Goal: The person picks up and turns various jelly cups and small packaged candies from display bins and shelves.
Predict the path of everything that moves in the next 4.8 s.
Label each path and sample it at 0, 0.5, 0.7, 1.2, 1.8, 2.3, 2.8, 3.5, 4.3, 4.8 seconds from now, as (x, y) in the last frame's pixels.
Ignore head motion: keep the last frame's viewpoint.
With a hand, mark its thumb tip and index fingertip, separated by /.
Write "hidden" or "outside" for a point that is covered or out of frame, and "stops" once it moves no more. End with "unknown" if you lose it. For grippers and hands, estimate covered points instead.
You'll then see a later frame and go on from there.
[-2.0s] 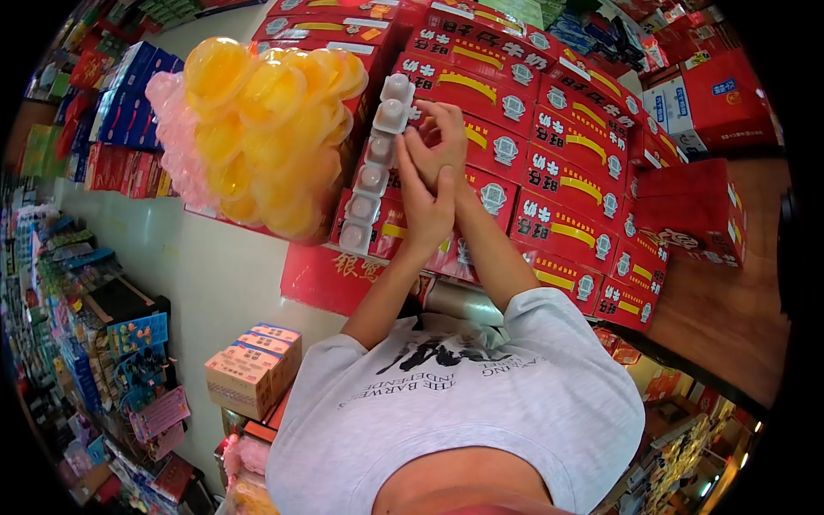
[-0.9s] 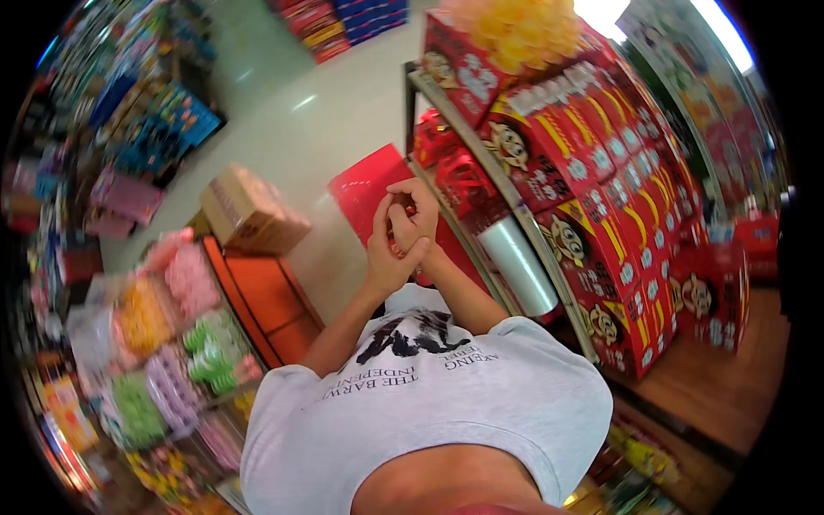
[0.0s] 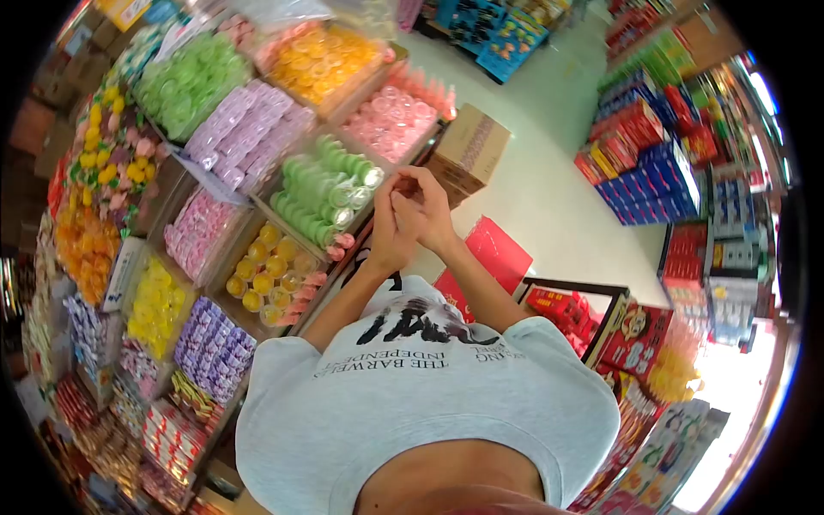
small lilac jelly cup: hidden (244, 168) (236, 176) (253, 162) (427, 135) (600, 299) (614, 398) (635, 405) stops
left hand: (413, 210)/(396, 177) (253, 154)/(243, 165) (243, 163)/(236, 181) (251, 155)/(242, 162) (421, 145)/(416, 134) (597, 307)/(601, 302) (615, 403)/(622, 398) (640, 405)/(646, 404) (643, 414)/(647, 402) (644, 413)/(647, 401)
right hand: (398, 195)/(401, 171) (261, 166)/(257, 161) (242, 174)/(242, 166) (259, 162)/(261, 162) (440, 146)/(440, 143) (601, 319)/(610, 318) (611, 415)/(618, 416) (638, 413)/(641, 415) (639, 407)/(640, 410) (639, 406)/(641, 409)

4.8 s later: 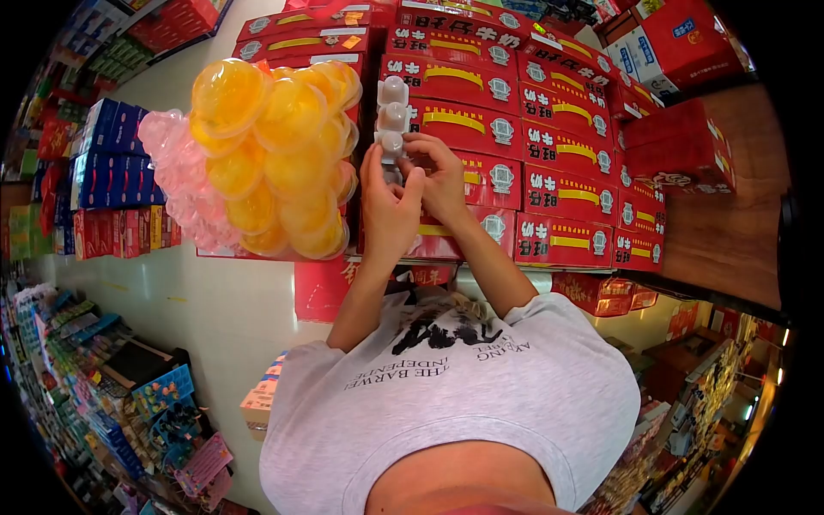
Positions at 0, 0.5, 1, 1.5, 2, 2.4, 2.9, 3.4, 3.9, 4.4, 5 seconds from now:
small lilac jelly cup: (390, 143) (390, 141) (389, 140) (385, 140) (374, 174) (374, 174) hidden hidden hidden hidden hidden
left hand: (415, 172)/(383, 148) (416, 170)/(381, 144) (413, 167)/(377, 143) (417, 170)/(378, 146) (433, 253)/(385, 219) (432, 384)/(395, 368) (398, 486)/(369, 487) outside outside outside outside
right hand: (402, 163)/(406, 148) (417, 152)/(419, 132) (416, 138)/(406, 120) (416, 139)/(407, 123) (437, 142)/(433, 130) (400, 353)/(394, 347) (364, 486)/(359, 484) outside outside outside outside

